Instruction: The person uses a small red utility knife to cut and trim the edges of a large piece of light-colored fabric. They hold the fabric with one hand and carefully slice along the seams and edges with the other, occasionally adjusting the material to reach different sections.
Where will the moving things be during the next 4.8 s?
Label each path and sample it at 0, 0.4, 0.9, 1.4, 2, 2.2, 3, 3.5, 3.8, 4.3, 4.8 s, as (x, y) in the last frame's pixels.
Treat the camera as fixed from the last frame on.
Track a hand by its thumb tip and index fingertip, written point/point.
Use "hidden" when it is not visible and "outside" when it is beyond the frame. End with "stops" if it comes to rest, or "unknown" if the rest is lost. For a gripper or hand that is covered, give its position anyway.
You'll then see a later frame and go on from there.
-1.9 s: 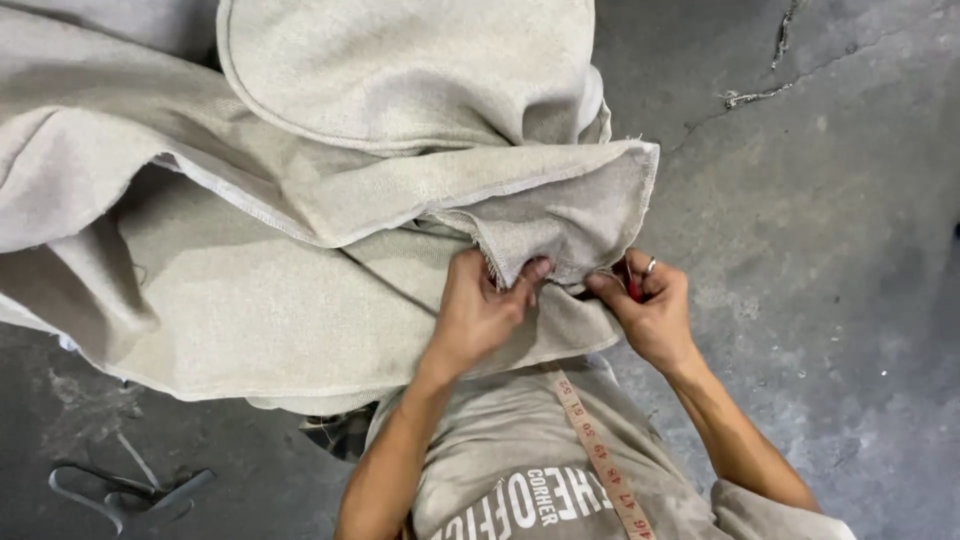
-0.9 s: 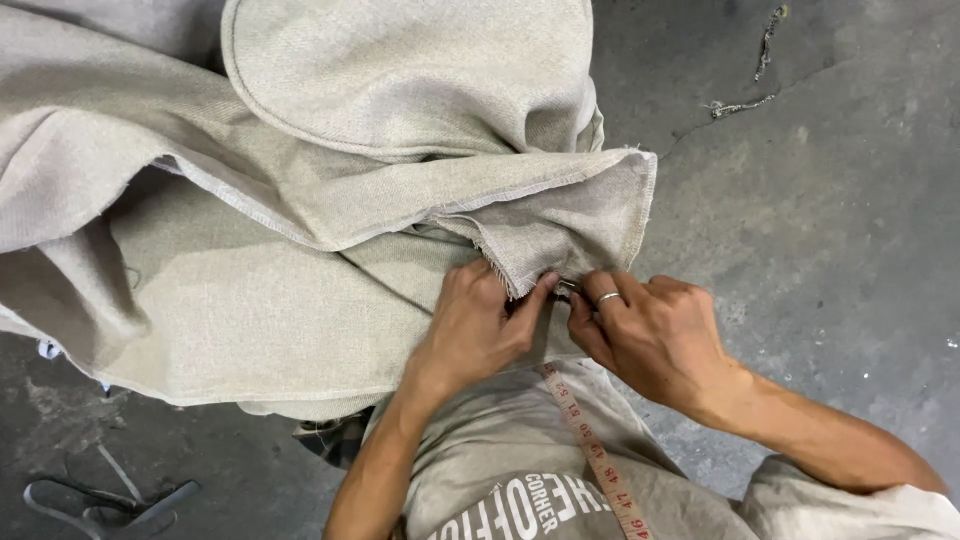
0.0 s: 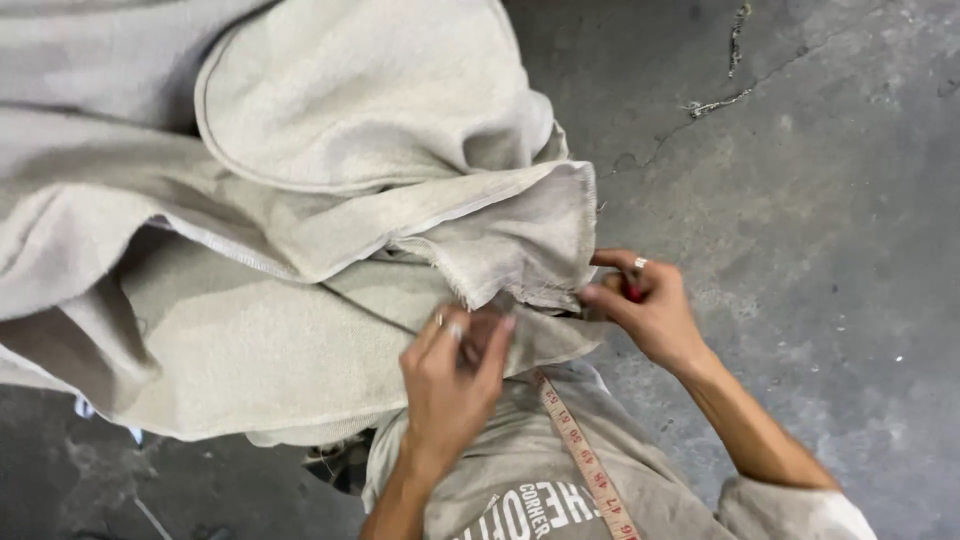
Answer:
large light beige fabric cover: (293, 233) (291, 226) (273, 225) (242, 233) (259, 242) (258, 244) (223, 226) (202, 243) (226, 246) (233, 251) (238, 244)
small red cutting tool: (631, 288) (636, 318) (613, 350) (600, 390) (563, 417) (598, 396) (563, 254) (533, 223) (537, 333) (522, 329) (526, 324)
left hand: (513, 320)/(495, 341) (580, 364)/(558, 354) (421, 289)/(422, 244) (447, 503)/(462, 470) (481, 374)/(491, 379) (466, 427)/(475, 441) (500, 360)/(505, 364) (424, 292)/(447, 315) (441, 292)/(466, 323) (462, 303)/(472, 316) (465, 302)/(478, 316)
right hand: (584, 288)/(584, 270) (591, 328)/(582, 301) (572, 337)/(597, 333) (577, 365)/(584, 361) (552, 393)/(536, 388) (574, 375)/(556, 349) (538, 259)/(503, 249) (484, 259)/(474, 195) (504, 330)/(502, 312) (497, 319)/(492, 316) (503, 311)/(502, 308)

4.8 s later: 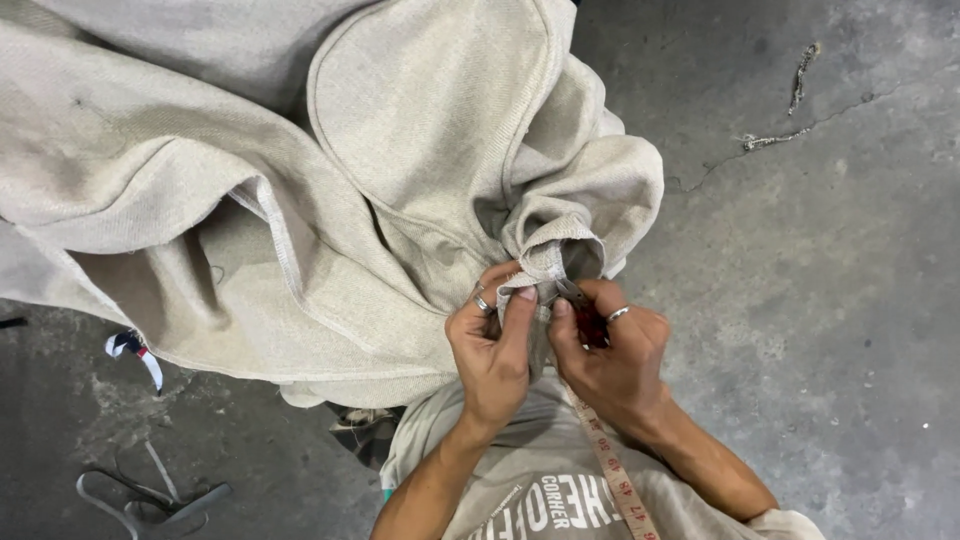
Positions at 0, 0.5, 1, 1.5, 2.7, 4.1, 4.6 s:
large light beige fabric cover: (330, 202) (334, 203) (340, 205) (322, 203) (337, 208) (355, 219) (352, 214)
small red cutting tool: (588, 320) (591, 315) (590, 312) (588, 307) (632, 312) (611, 312) (630, 325)
left hand: (534, 289)/(544, 304) (538, 290)/(551, 300) (538, 287)/(551, 285) (521, 283)/(501, 260) (554, 254)/(556, 261) (575, 277)/(575, 277) (575, 310)/(546, 253)
right hand: (566, 303)/(566, 301) (569, 297)/(571, 299) (573, 296)/(564, 299) (543, 297)/(554, 286) (596, 305)/(608, 281) (596, 308)/(605, 302) (598, 305)/(600, 294)

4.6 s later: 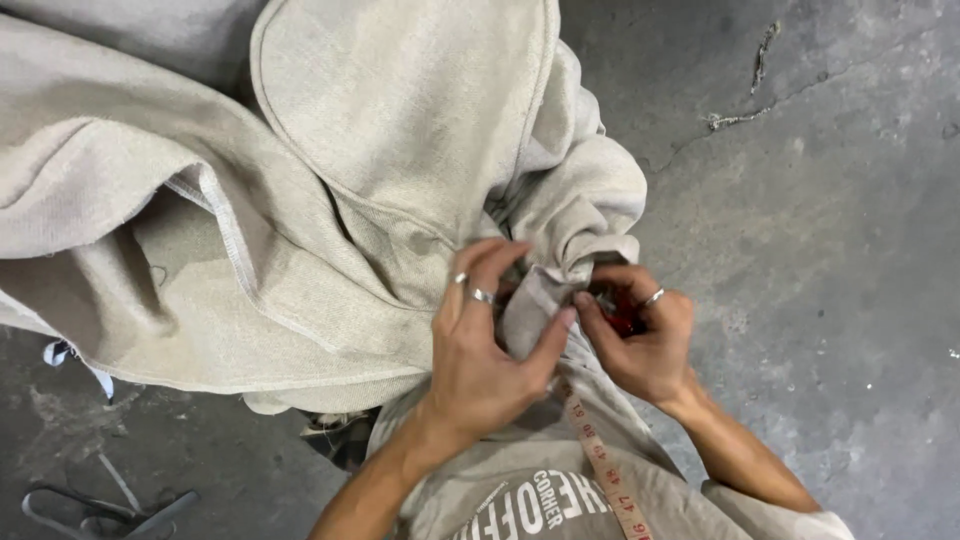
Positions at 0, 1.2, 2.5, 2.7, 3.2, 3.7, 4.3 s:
small red cutting tool: (617, 314) (656, 269) (629, 313) (622, 307) (644, 304) (652, 291) (642, 321)
left hand: (565, 305)/(533, 245) (566, 271)/(577, 253) (556, 288)/(570, 277) (553, 289)/(563, 280) (574, 291)/(564, 274) (567, 294)/(570, 273) (585, 285)/(577, 271)
right hand: (583, 295)/(586, 283) (600, 274)/(612, 248) (591, 297)/(597, 257) (586, 290)/(590, 254) (589, 295)/(603, 266) (604, 271)/(609, 280) (612, 304)/(614, 265)

